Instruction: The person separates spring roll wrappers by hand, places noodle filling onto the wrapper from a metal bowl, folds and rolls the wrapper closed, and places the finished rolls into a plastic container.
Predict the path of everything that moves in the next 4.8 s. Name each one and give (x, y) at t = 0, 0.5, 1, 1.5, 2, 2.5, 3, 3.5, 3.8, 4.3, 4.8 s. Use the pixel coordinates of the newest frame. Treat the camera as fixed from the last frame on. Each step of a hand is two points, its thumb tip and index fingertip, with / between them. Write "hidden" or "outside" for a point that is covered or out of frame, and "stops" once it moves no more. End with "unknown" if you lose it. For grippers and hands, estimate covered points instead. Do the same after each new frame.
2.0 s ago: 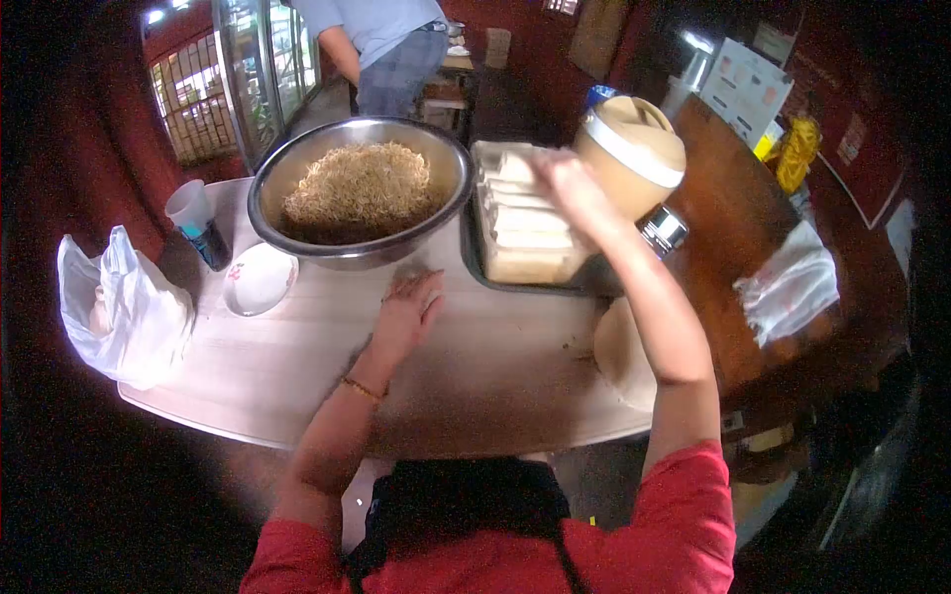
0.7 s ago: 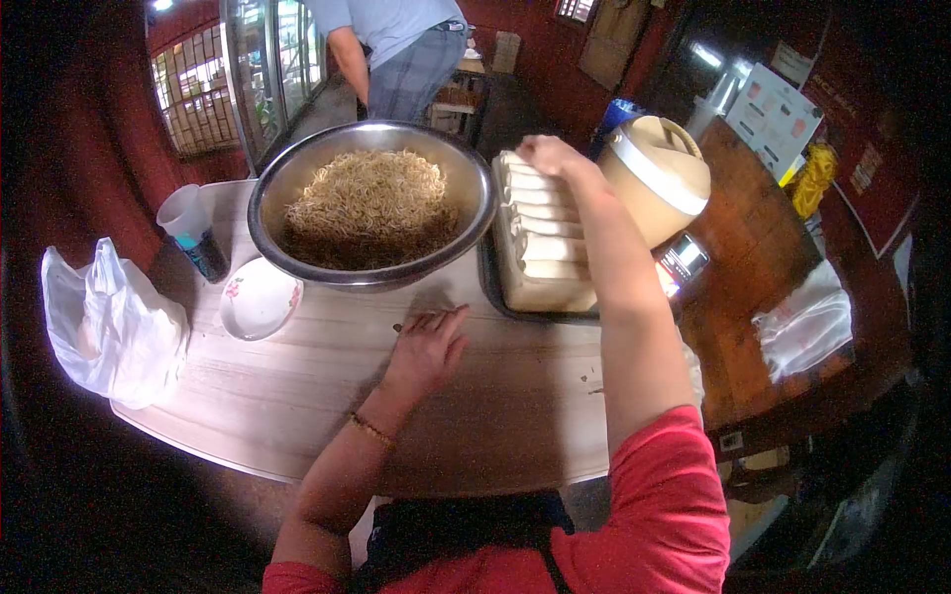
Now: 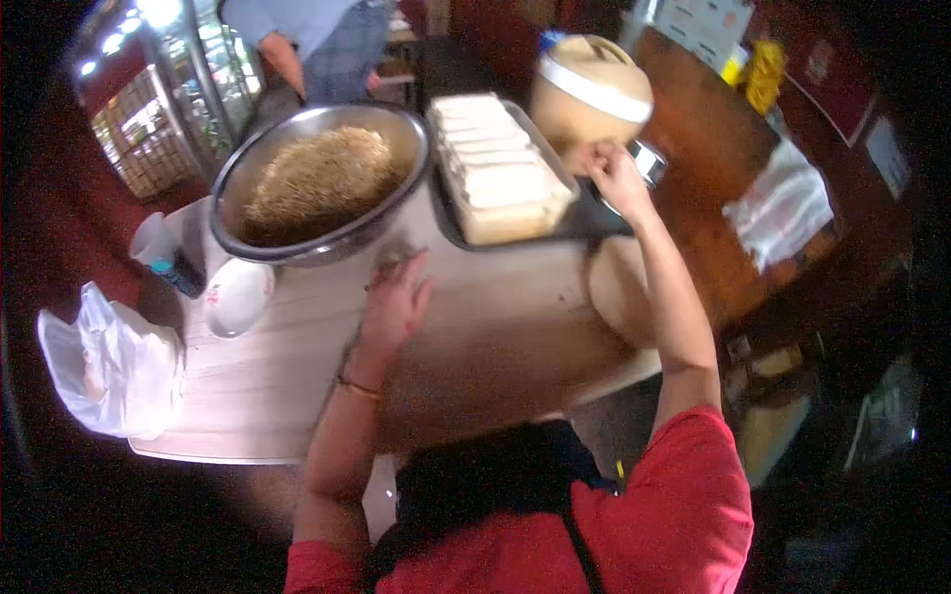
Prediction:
thin round spring roll wrapper: hidden (652, 295) (614, 361) (449, 354) (418, 323) stops
thin round spring roll wrapper: hidden hidden (645, 293) (645, 293) (645, 293) (644, 293) (648, 290) (697, 254) (714, 202) (628, 312) (459, 362)
left hand: (430, 280)/(424, 250) (466, 303)/(467, 276) (612, 324)/(601, 314) (385, 320)/(387, 334) (337, 307)/(328, 293) (579, 337)/(584, 320) (628, 330)/(651, 309) (621, 333)/(642, 314) (616, 331)/(637, 311) (621, 285)/(601, 229) (412, 343)/(404, 346)
right hand: (580, 154)/(586, 152) (631, 332)/(639, 314) (635, 356)/(625, 324) (496, 324)/(492, 319) (503, 293)/(508, 276) (643, 314)/(646, 308) (656, 299)/(654, 297) (746, 218)/(737, 214) (762, 162)/(753, 156) (635, 236)/(617, 241) (508, 316)/(489, 308)

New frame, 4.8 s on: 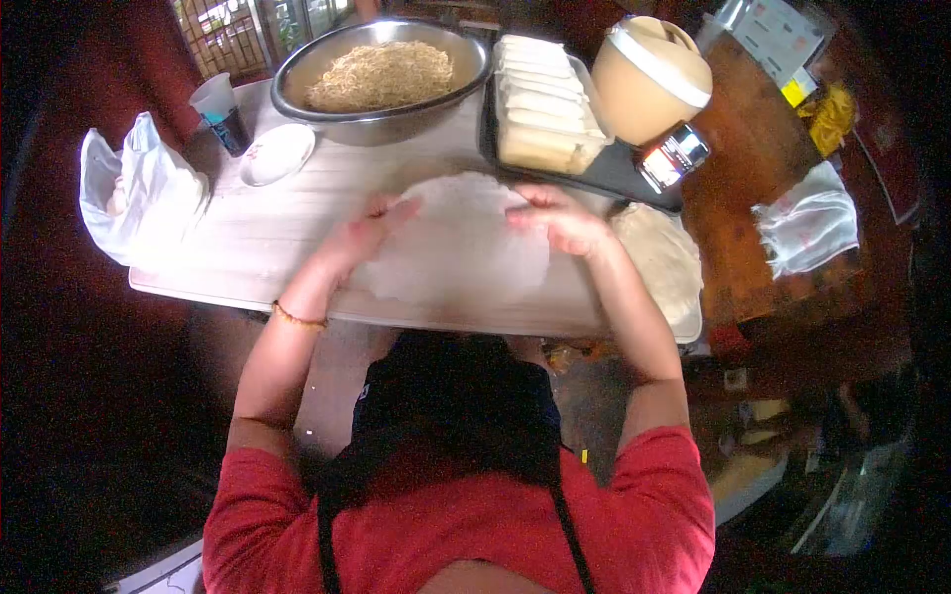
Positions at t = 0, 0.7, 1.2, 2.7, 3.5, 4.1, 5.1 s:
thin round spring roll wrapper: (430, 206) (430, 206) (430, 206) (401, 232) (459, 245) (414, 237) (404, 138)
thin round spring roll wrapper: (455, 245) (419, 253) (415, 237) (445, 142) (615, 262) (571, 210) (571, 210)
left hand: (416, 209)/(409, 218) (366, 231)/(362, 227) (363, 151)/(356, 155) (406, 211)/(388, 181) (416, 253)/(413, 230) (378, 181)/(383, 177) (356, 124)/(368, 115)
right hand: (513, 212)/(498, 205) (471, 233)/(467, 215) (394, 99)/(396, 82) (484, 91)/(492, 85) (622, 197)/(630, 206) (464, 197)/(467, 167) (442, 132)/(441, 121)

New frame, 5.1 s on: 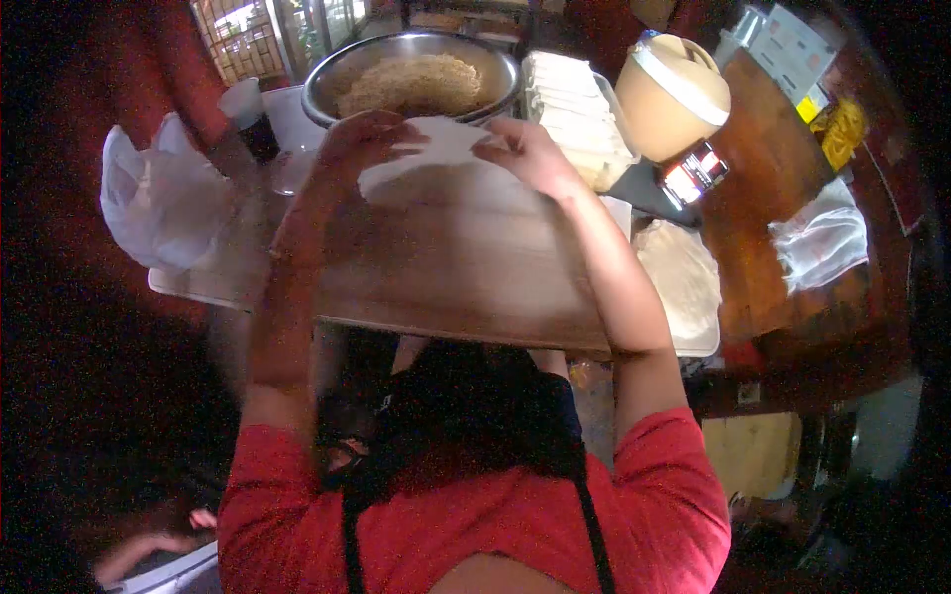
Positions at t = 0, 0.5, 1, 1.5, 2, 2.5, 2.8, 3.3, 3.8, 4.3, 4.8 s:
thin round spring roll wrapper: (437, 151) (443, 215) stops
thin round spring roll wrapper: (615, 220) (604, 231) (586, 250) (495, 264) (437, 162) (451, 277) (450, 266) stops
left hand: (397, 136)/(408, 128) (400, 253)/(409, 241) (450, 261)/(452, 251) (452, 230)/(456, 217) (371, 176)/(374, 170) (397, 289)/(399, 277) (409, 169)/(405, 171) (408, 170)/(396, 177) stops
right hand: (480, 148)/(479, 137) (578, 237)/(595, 221) (583, 222)/(584, 221) (564, 225)/(563, 208) (503, 165)/(497, 158) (509, 277)/(491, 258) (435, 109)/(438, 99) (440, 133)/(434, 123) (444, 133)/(432, 118) (443, 127)/(430, 120) (448, 124)/(430, 120)

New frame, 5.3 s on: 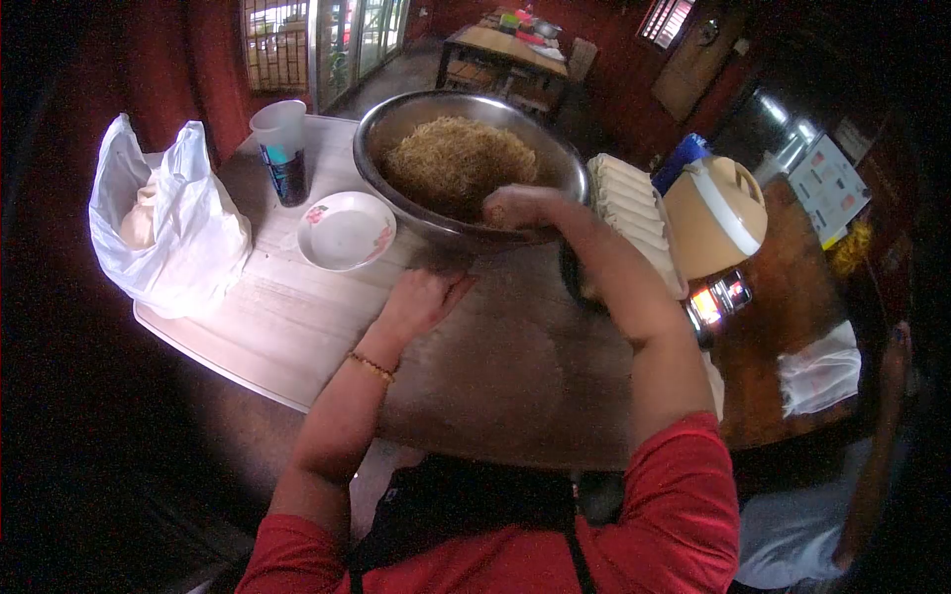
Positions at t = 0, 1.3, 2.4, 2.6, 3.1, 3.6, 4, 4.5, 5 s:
handful of noodle filling: (505, 218) (506, 198) (492, 349) (496, 347) (489, 348) (496, 347) (489, 352) (499, 350) (504, 347)
left hand: (470, 280)/(459, 280) (466, 279)/(462, 275) (499, 371)/(491, 312) (492, 367)/(486, 325) (493, 369)/(493, 322) (488, 367)/(492, 335) (488, 375)/(493, 340) (494, 373)/(499, 333) (514, 372)/(516, 327)
right hand: (507, 227)/(491, 213) (509, 205)/(489, 188) (501, 359)/(486, 339) (512, 357)/(505, 340) (506, 358)/(503, 343) (513, 368)/(508, 332) (505, 355)/(501, 332) (519, 366)/(514, 333) (532, 356)/(536, 348)

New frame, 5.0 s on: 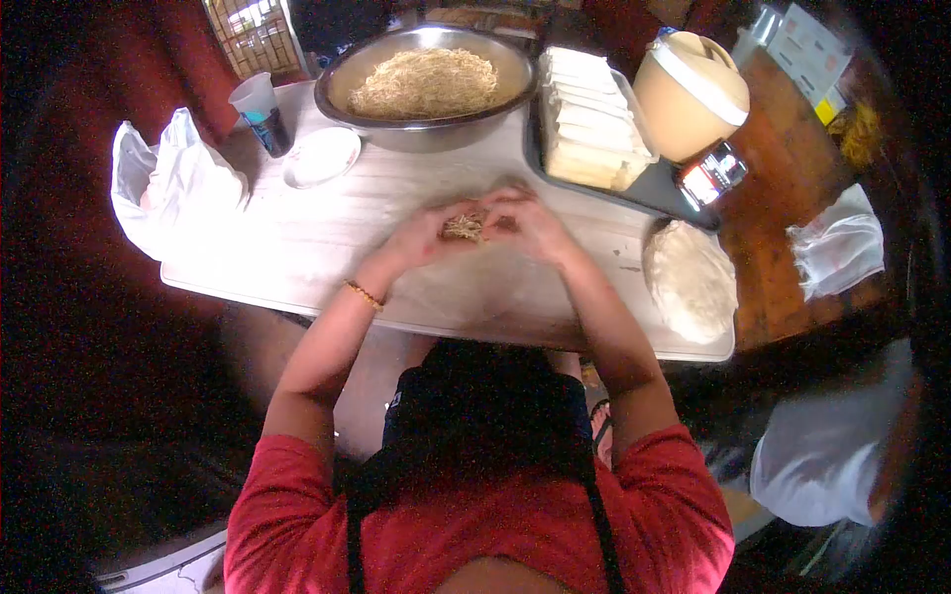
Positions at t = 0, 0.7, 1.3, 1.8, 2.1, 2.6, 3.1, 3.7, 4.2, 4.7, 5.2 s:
left hand: (475, 246)/(473, 204) (455, 246)/(459, 206) (380, 194)/(370, 192) (403, 196)/(389, 202) (401, 197)/(394, 202) (406, 193)/(392, 193) (403, 201)/(395, 210) (405, 177)/(402, 179) (403, 186)/(400, 167) (408, 227)/(403, 226) (429, 209)/(419, 199)
right hand: (490, 229)/(493, 220) (473, 246)/(465, 209) (512, 193)/(528, 191) (490, 194)/(497, 187) (479, 190)/(483, 187) (504, 185)/(517, 182) (507, 173)/(510, 179) (487, 176)/(501, 176) (491, 179)/(498, 173) (496, 212)/(511, 196) (481, 201)/(490, 190)

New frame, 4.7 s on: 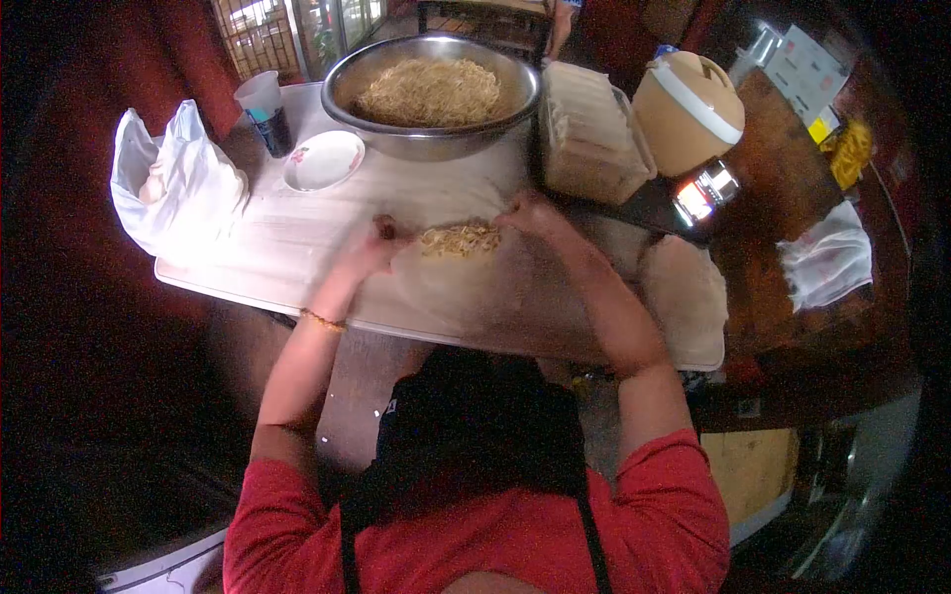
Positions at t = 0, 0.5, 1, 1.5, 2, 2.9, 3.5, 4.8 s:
thin round spring roll wrapper: (461, 275) (471, 274) (475, 277) (472, 279) (471, 279) (465, 256) (461, 247) (458, 232)
left hand: (411, 233)/(405, 233) (432, 217)/(422, 207) (447, 235)/(443, 225) (439, 252)/(435, 233) (437, 252)/(428, 243) (435, 257)/(436, 243) (428, 259)/(426, 250) (431, 210)/(425, 188)
right hand: (495, 222)/(510, 208) (482, 211)/(492, 201) (484, 216)/(481, 210) (489, 244)/(483, 229) (491, 256)/(480, 237) (492, 257)/(491, 245) (487, 266)/(482, 245) (465, 212)/(465, 181)

